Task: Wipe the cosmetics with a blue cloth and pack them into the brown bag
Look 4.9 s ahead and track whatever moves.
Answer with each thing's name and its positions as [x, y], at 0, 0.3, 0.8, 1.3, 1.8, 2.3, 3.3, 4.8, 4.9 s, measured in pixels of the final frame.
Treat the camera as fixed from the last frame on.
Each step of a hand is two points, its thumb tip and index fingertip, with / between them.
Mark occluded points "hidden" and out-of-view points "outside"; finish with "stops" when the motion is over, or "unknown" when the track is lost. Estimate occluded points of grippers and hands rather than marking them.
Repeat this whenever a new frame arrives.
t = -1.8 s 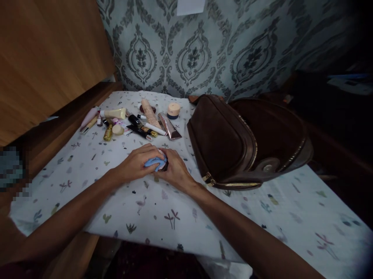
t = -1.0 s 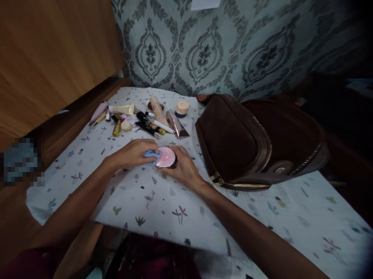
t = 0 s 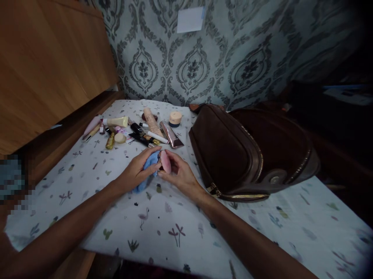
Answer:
blue cloth: [149, 167] [147, 177] [140, 178] [140, 180] [153, 166] [148, 169] [147, 176] [149, 168] [150, 168]
round pink cosmetic jar: [165, 162] [161, 168] [155, 174] [159, 174] [165, 162] [164, 159] [168, 162] [160, 162] [161, 162]
left hand: [160, 163]/[162, 148] [158, 160]/[162, 155] [152, 154]/[153, 154] [152, 152]/[153, 153] [166, 178]/[159, 150] [162, 169]/[155, 145] [157, 159]/[158, 154] [163, 179]/[161, 151] [163, 179]/[162, 151]
right hand: [157, 172]/[163, 149] [154, 182]/[157, 156] [149, 192]/[150, 160] [155, 182]/[150, 166] [176, 151]/[161, 152] [172, 157]/[170, 150] [158, 171]/[165, 147] [156, 166]/[158, 152] [156, 166]/[158, 152]

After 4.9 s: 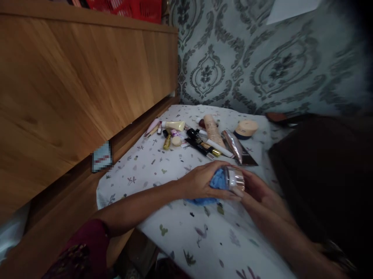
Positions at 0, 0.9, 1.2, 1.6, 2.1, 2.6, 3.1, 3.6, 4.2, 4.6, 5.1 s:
blue cloth: [217, 182] [213, 188] [212, 185] [214, 187] [214, 188] [217, 187] [213, 189] [206, 192] [207, 202] [209, 200] [210, 199]
round pink cosmetic jar: [235, 180] [237, 183] [239, 183] [238, 182] [241, 182] [245, 182] [243, 187] [250, 184] [227, 186] [227, 189] [229, 184]
left hand: [238, 203]/[235, 166] [228, 192]/[225, 161] [230, 189]/[225, 164] [234, 192]/[226, 162] [233, 191]/[227, 163] [235, 196]/[229, 163] [228, 193]/[227, 164] [229, 167]/[223, 164] [231, 174]/[220, 171] unknown
right hand: [230, 183]/[228, 167] [244, 190]/[236, 171] [237, 196]/[239, 168] [231, 193]/[238, 166] [233, 189]/[241, 166] [246, 183]/[246, 164] [248, 182]/[247, 177] [273, 179]/[241, 171] [231, 195]/[242, 197] [226, 200]/[232, 191] [238, 186]/[234, 186]

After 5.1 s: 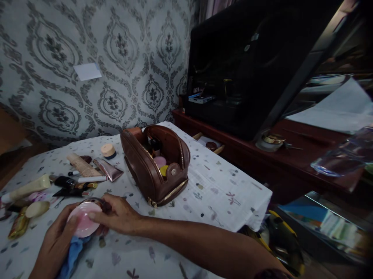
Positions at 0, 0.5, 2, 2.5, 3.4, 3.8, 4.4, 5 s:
blue cloth: [73, 252] [70, 250] [134, 203] stops
left hand: [80, 211]/[84, 207] [73, 205]/[82, 199] [141, 173]/[151, 160] stops
right hand: [81, 220]/[94, 214] [83, 225]/[93, 214] [166, 153]/[163, 149] [160, 156]/[158, 146] [167, 151]/[162, 148] [165, 154]/[161, 150] [169, 156]/[164, 158] [169, 158]/[166, 160]

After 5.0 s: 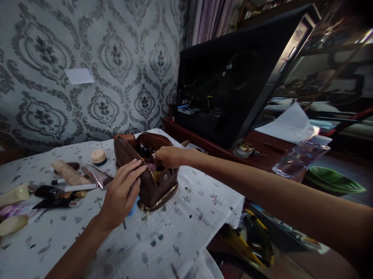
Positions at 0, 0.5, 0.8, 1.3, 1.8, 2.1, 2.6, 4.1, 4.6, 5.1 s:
blue cloth: [133, 207] [134, 207] [133, 208] [135, 203] [139, 200] [133, 203] hidden hidden hidden hidden
metallic rose-gold tube: [97, 177] [97, 177] [97, 177] [97, 177] [97, 177] [97, 177] [97, 177] [95, 172] [104, 183] [109, 190]
left hand: [137, 179]/[147, 168] [138, 180]/[147, 168] [138, 179]/[147, 167] [138, 179]/[148, 166] [138, 179]/[149, 166] [138, 178]/[147, 165] [94, 194]/[99, 181] [100, 184]/[111, 176] [104, 193]/[115, 183] [107, 200]/[116, 189]

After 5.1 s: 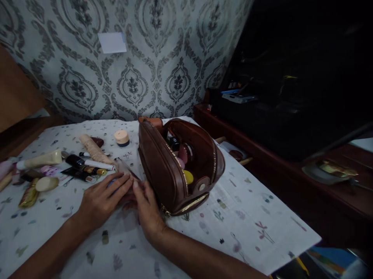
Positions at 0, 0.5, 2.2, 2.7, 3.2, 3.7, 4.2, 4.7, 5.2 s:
blue cloth: hidden hidden [80, 202] [76, 202] [85, 196] [107, 190] [100, 201] [43, 220] [98, 200]
metallic rose-gold tube: [128, 180] [117, 186] [106, 193] [93, 190] [105, 196] [121, 194] [90, 218] [93, 207] [111, 200]
left hand: [125, 191]/[136, 181] [116, 190]/[125, 184] [82, 168]/[94, 172] [82, 171]/[92, 166] [83, 175]/[94, 167] [112, 191]/[113, 185] [104, 203]/[105, 199] [62, 217]/[55, 216] [103, 195]/[106, 185]
right hand: [136, 180]/[130, 186] [124, 186]/[120, 190] [121, 184]/[117, 178] [111, 195]/[109, 199] [98, 225]/[106, 221] [100, 221]/[106, 218] [109, 204]/[116, 191] [113, 197]/[122, 189] [110, 206]/[116, 191]

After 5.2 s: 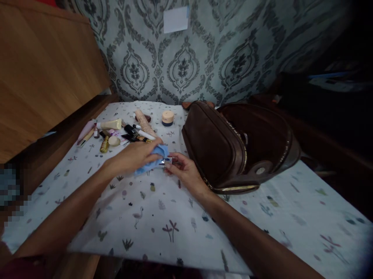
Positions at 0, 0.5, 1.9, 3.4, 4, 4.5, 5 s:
blue cloth: [155, 157] [133, 155] [144, 157] [173, 68] [257, 163] [247, 171] [247, 170]
metallic rose-gold tube: [162, 162] [150, 161] [155, 160] [189, 123] [290, 104] [278, 120] hidden
brown leather bag: [237, 146] [237, 146] [237, 146] [237, 146] [228, 143] stops
left hand: [160, 154]/[160, 149] [137, 152]/[135, 151] [148, 160]/[150, 151] [190, 70]/[188, 34] [240, 158]/[265, 163] [227, 178]/[268, 180] [232, 176]/[268, 179]
right hand: [164, 164]/[166, 156] [164, 162]/[165, 159] [166, 162]/[167, 158] [178, 139]/[185, 131] [269, 129]/[274, 122] [263, 139]/[270, 139] [259, 135]/[252, 130]

